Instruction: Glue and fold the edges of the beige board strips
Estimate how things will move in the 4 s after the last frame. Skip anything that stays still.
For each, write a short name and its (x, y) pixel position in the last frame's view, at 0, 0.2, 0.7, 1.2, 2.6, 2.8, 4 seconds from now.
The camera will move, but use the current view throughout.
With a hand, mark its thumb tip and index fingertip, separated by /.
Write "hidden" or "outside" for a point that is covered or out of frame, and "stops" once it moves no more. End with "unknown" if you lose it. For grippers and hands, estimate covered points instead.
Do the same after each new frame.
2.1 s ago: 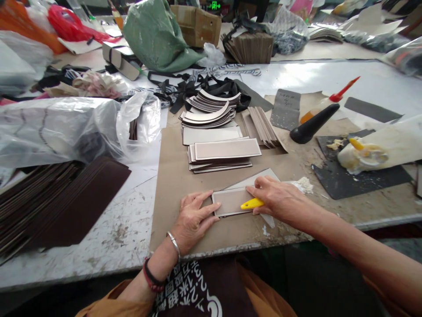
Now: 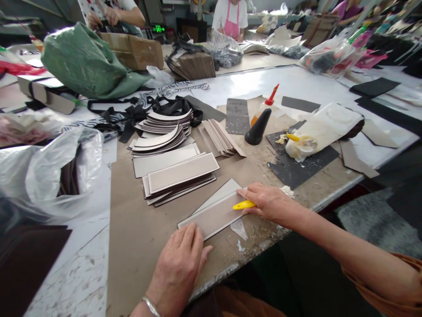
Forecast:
yellow glue brush: (245, 205) (245, 204) (236, 239) (254, 196) (220, 187) (217, 183) (205, 188)
beige board with white border: (212, 217) (212, 216) (213, 217) (220, 212) (193, 241) (194, 238) (186, 227)
left hand: (209, 247)/(204, 229) (216, 246)/(210, 219) (213, 243)/(209, 218) (222, 252)/(203, 223) (186, 252)/(190, 250) (185, 246)/(192, 241) (172, 229)/(184, 218)
right hand: (245, 210)/(238, 195) (246, 208)/(239, 190) (236, 221)/(226, 211) (250, 199)/(246, 194) (201, 208)/(214, 206) (195, 206)/(209, 203) (183, 207)/(197, 211)

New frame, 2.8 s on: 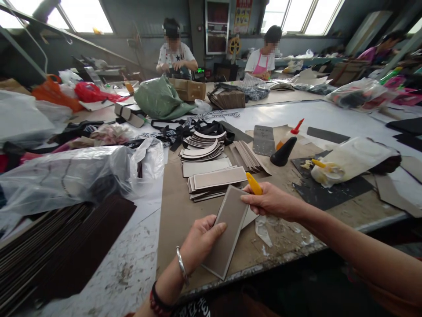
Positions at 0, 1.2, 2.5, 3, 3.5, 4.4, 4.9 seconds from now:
yellow glue brush: (255, 185) (243, 189) (272, 185) (284, 184) (302, 182) (271, 195) (273, 200)
beige board with white border: (227, 231) (220, 221) (213, 175) stops
left hand: (230, 224)/(230, 228) (221, 211)/(224, 210) unknown
right hand: (238, 198)/(246, 200) (227, 199)/(234, 206) (269, 185)/(270, 189) unknown

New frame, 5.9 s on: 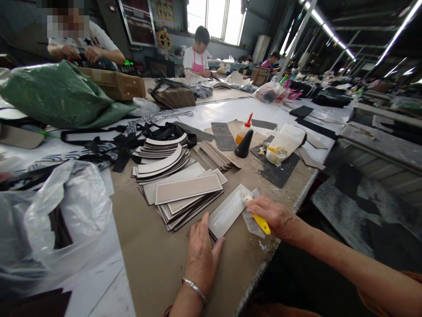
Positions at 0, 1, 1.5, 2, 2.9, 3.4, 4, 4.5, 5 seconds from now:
yellow glue brush: (259, 220) (255, 213) (254, 207) (267, 194) (248, 232) (236, 160) (254, 157) (299, 189) (288, 237)
thin beige strip: hidden hidden hidden hidden hidden hidden (238, 153) (267, 209) (279, 248)
left hand: (216, 234)/(208, 213) (219, 238)/(209, 211) (219, 236)/(210, 212) (218, 235)/(210, 213) (217, 237)/(208, 212) (213, 244)/(212, 215) (217, 244)/(215, 218) (240, 253)/(239, 226) (265, 271)/(261, 243)
right hand: (255, 211)/(247, 212) (237, 215)/(237, 217) (244, 205)/(245, 208) (257, 194)/(256, 196) (238, 231)/(228, 231) (236, 165)/(235, 163) (256, 159)/(257, 161) (291, 199)/(297, 204) (290, 238)/(277, 220)

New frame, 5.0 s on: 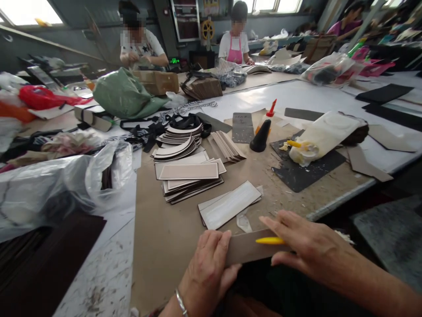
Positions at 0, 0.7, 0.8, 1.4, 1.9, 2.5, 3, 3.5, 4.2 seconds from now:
yellow glue brush: (270, 240) (272, 225) (268, 219) (234, 208) (234, 211) (230, 213) stops
beige board with white border: (231, 205) (230, 205) (229, 204) (220, 209) stops
thin beige strip: (254, 247) (259, 225) (255, 219) (225, 210) (226, 211) (224, 211) (222, 211) stops
left hand: (232, 262)/(233, 234) (209, 227)/(201, 202) (207, 228)/(198, 201) (207, 230)/(192, 196) (208, 231)/(192, 197) (207, 230)/(193, 198) (194, 224)/(195, 211) (203, 227)/(202, 215) (201, 227)/(202, 213)
right hand: (276, 244)/(261, 219) (276, 229)/(266, 214) (271, 224)/(261, 207) (241, 210)/(228, 201) (241, 210)/(229, 202) (238, 212)/(229, 204) (237, 213)/(231, 204) stops

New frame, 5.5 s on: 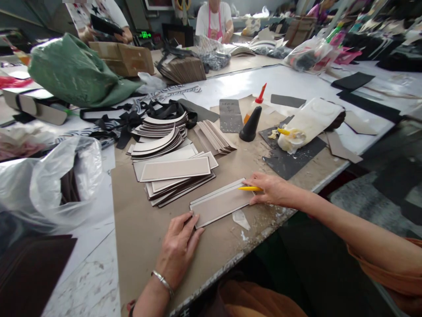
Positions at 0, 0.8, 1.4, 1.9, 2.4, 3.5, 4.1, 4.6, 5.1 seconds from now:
yellow glue brush: (250, 188) (249, 193) (255, 212) (259, 202) (272, 190) (237, 177) (213, 231) (207, 234) (204, 235)
beige board with white border: (223, 205) (221, 204) (221, 204) (222, 201) (229, 198) (219, 231) (185, 213) (182, 213) (178, 217)
thin beige strip: (223, 206) (221, 205) (221, 205) (222, 202) (229, 199) (219, 231) (185, 213) (182, 213) (178, 217)
left hand: (199, 229)/(199, 216) (213, 226)/(206, 215) (223, 229)/(218, 202) (225, 223)/(217, 201) (221, 213)/(218, 189) (229, 235)/(226, 231) (166, 207)/(171, 204) (161, 208)/(166, 206) (157, 208)/(165, 205)
right hand: (250, 200)/(241, 184) (250, 198)/(242, 188) (261, 198)/(247, 193) (265, 198)/(247, 191) (270, 192)/(262, 193) (227, 177)/(242, 190) (190, 255)/(210, 253) (183, 260)/(215, 267) (184, 255)/(208, 253)

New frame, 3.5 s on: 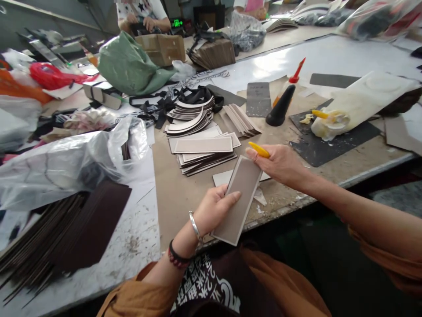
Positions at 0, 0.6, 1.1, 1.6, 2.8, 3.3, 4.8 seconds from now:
yellow glue brush: (260, 151) (232, 193) (227, 191) (225, 194) (284, 144) (247, 170) (262, 180)
beige board with white border: (237, 200) (209, 181) (207, 180) (203, 183) (200, 144) stops
thin beige strip: (237, 200) (209, 181) (207, 180) (203, 183) (200, 144) stops
left hand: (247, 194)/(244, 196) (197, 167)/(200, 167) (193, 167)/(196, 169) (190, 167)/(195, 168) unknown
right hand: (249, 149)/(264, 164) (213, 205)/(228, 210) (208, 204)/(232, 218) (208, 204)/(227, 209) (269, 139)/(265, 152) (237, 168)/(238, 172) (251, 179)/(251, 179)

